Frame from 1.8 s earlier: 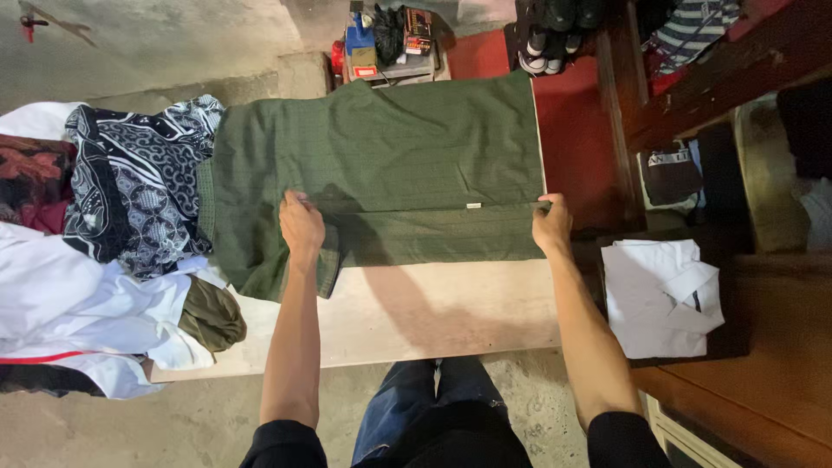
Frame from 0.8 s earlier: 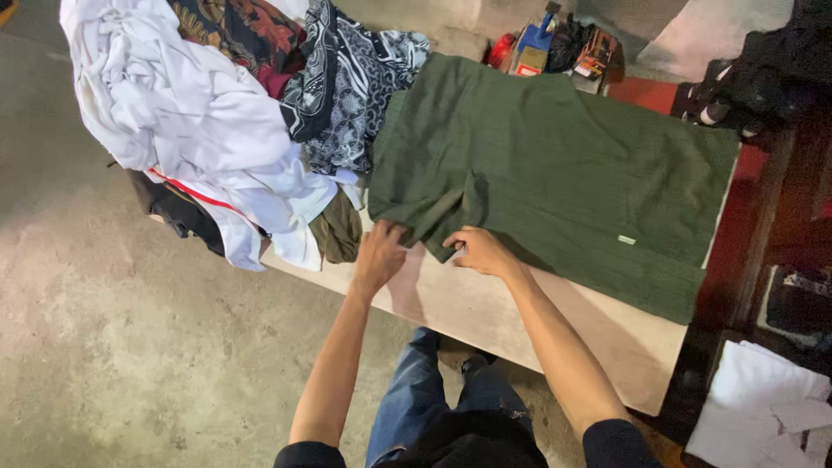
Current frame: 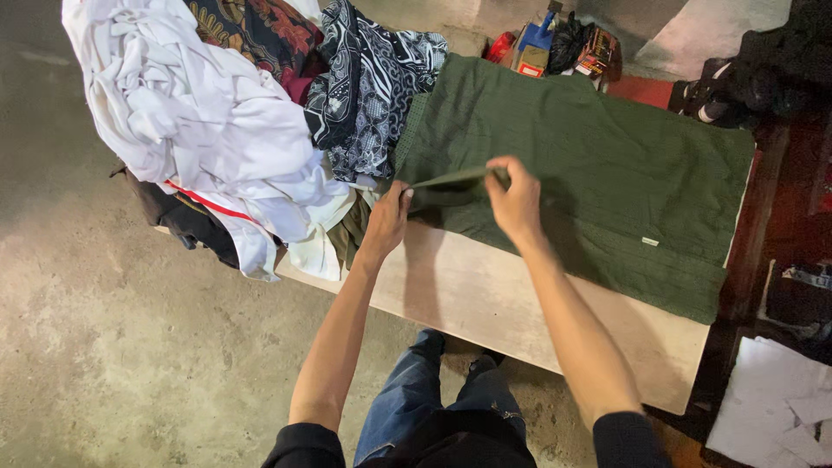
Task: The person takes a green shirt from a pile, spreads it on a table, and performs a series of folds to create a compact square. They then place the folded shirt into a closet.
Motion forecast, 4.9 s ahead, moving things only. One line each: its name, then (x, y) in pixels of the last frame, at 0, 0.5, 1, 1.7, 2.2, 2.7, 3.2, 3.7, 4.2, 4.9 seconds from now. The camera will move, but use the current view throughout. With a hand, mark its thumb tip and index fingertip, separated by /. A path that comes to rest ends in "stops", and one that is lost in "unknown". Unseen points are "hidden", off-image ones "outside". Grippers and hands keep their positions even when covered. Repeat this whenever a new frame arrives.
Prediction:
green shirt: (567, 182) (571, 182) (567, 174) (567, 167) (565, 164) (569, 166) (557, 169) (562, 169) (571, 167) (570, 172)
left hand: (412, 194)/(407, 187) (404, 198)/(399, 192) (405, 199)/(398, 183) (398, 195)/(386, 181) (398, 191)/(392, 195) (424, 168)/(415, 173) (465, 173)/(464, 153) (483, 190)/(487, 174) (482, 244)/(490, 211) (463, 237)/(471, 199)
right hand: (487, 179)/(490, 169) (491, 122)/(499, 119) (502, 117)/(507, 101) (509, 100)/(511, 86) (510, 102)/(511, 89) (511, 126)/(513, 108) (521, 163)/(519, 151) (542, 200)/(542, 188) (564, 282)/(573, 241) (646, 321)/(663, 269)

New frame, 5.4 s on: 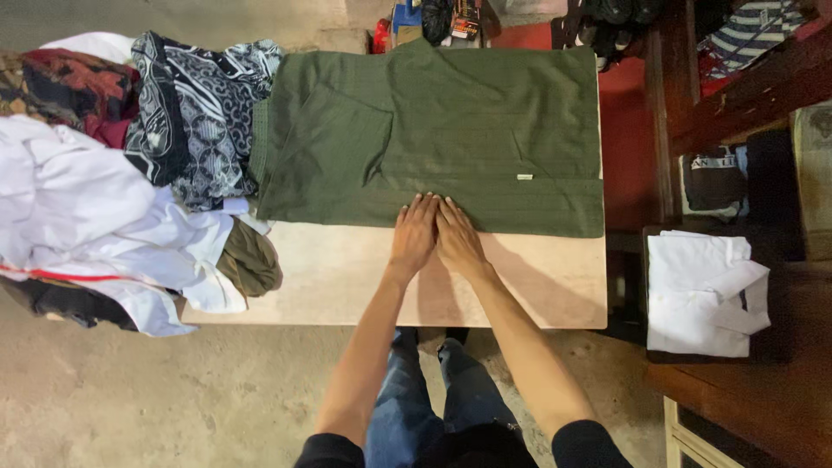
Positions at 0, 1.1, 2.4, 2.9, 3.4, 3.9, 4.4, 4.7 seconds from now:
left hand: (433, 223)/(431, 197) (478, 224)/(480, 193) (448, 237)/(444, 203) (403, 222)/(388, 192) (429, 230)/(427, 214) (405, 224)/(391, 195) (439, 224)/(443, 201) (403, 220)/(393, 190)
right hand: (440, 229)/(436, 203) (504, 214)/(514, 184) (443, 219)/(438, 197) (538, 223)/(558, 192) (485, 227)/(483, 198) (532, 224)/(544, 195) (448, 225)/(451, 198) (493, 220)/(505, 192)

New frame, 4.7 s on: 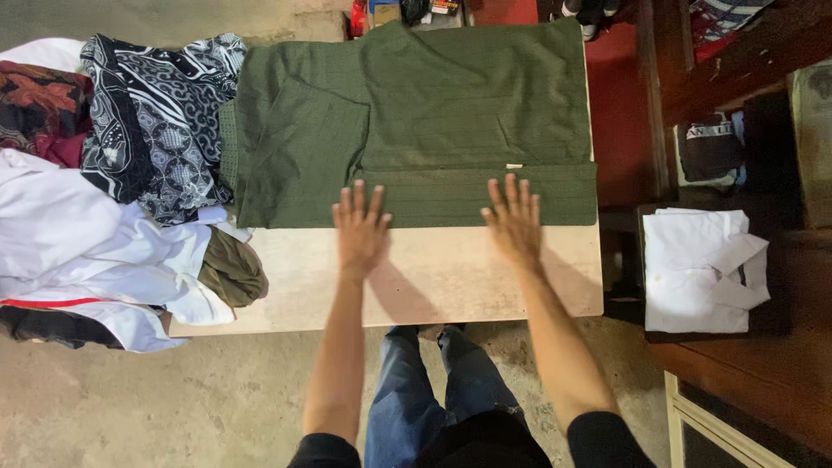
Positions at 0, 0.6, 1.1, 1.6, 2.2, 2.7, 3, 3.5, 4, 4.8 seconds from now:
green shirt: (413, 130) (414, 127) (414, 126) (422, 132) (415, 130) (418, 132) (416, 127) (416, 149) (418, 173) (413, 187)
left hand: (390, 215)/(377, 184) (402, 207)/(363, 182) (403, 207)/(391, 176) (372, 232)/(364, 199) (329, 215)/(329, 195) (312, 215)/(311, 192) (302, 220)/(300, 189) (301, 257)/(299, 225) (304, 276)/(301, 247) (312, 284)/(310, 265)
right hand: (483, 210)/(494, 179) (482, 199)/(511, 179) (486, 211)/(500, 176) (503, 233)/(507, 197) (515, 227)/(512, 194) (549, 205)/(546, 179) (564, 210)/(556, 180) (564, 231)/(554, 201) (563, 252)/(557, 224) (534, 280)/(539, 257)

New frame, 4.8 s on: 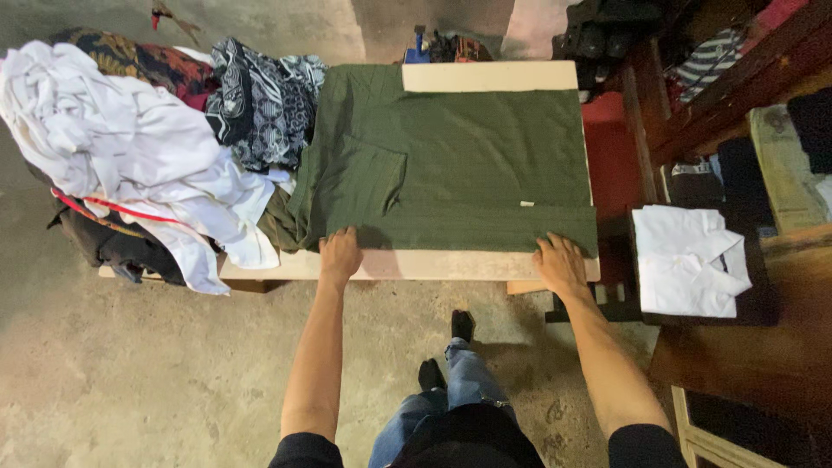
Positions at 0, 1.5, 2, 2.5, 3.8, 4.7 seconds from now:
green shirt: (442, 169) (431, 182) (433, 181) (442, 180) (438, 198) (448, 201)
left hand: (351, 246)/(351, 232) (434, 127)/(434, 111) (370, 111)/(368, 99) (348, 105)/(342, 98) (347, 216)/(348, 203) (332, 166)/(321, 168)
right hand: (539, 253)/(543, 236) (541, 119)/(540, 107) (547, 118)/(550, 112) (559, 114)/(559, 106) (569, 185)/(566, 177) (424, 166)/(419, 170)

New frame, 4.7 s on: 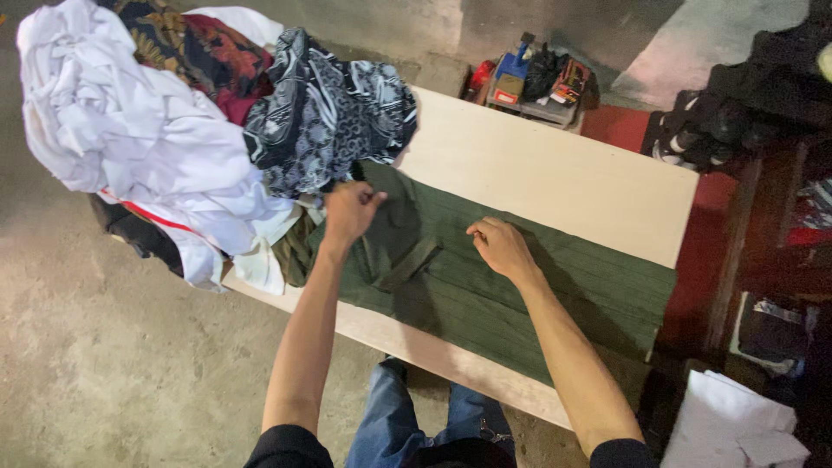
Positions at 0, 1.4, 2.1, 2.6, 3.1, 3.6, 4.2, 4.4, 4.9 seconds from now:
green shirt: (491, 279) (482, 288) (472, 269) (478, 270) (475, 273) (473, 280) (457, 275) (466, 270) (471, 267)
left hand: (380, 195)/(369, 192) (346, 194)/(356, 170) (374, 197)/(370, 208) (376, 194)/(382, 184) (385, 223)/(390, 201) (365, 260)/(360, 266) (382, 227)/(394, 232) (379, 198)/(384, 213) (416, 170)/(392, 175)
right hand: (480, 234)/(473, 233) (372, 213)/(379, 201) (357, 238)/(380, 201) (396, 225)/(400, 206) (396, 225)/(397, 203) (377, 254)/(377, 221) (386, 260)/(389, 232) (419, 254)/(406, 237) (432, 296)/(402, 287)

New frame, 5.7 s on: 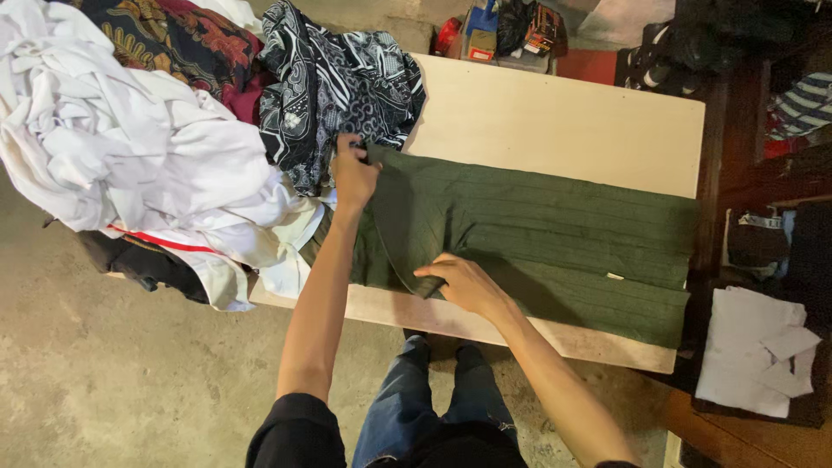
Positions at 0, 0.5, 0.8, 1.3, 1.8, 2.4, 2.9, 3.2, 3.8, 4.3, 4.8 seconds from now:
left hand: (377, 164)/(359, 140) (385, 269)/(409, 244) (404, 255)/(408, 242) (405, 248)/(398, 250) (365, 233)/(365, 230) (364, 251)/(359, 232) (370, 230)/(362, 217) (443, 243)/(439, 232) (498, 242)/(507, 227) (505, 235)/(504, 220) (506, 231)/(519, 211)
right hand: (455, 289)/(421, 276) (428, 277)/(418, 273) (442, 241)/(428, 226) (456, 221)/(458, 219) (440, 223)/(441, 211) (409, 253)/(408, 237) (421, 277)/(412, 257) (464, 262)/(469, 240) (530, 247)/(530, 222) (557, 244)/(559, 231) (653, 259)/(662, 247)

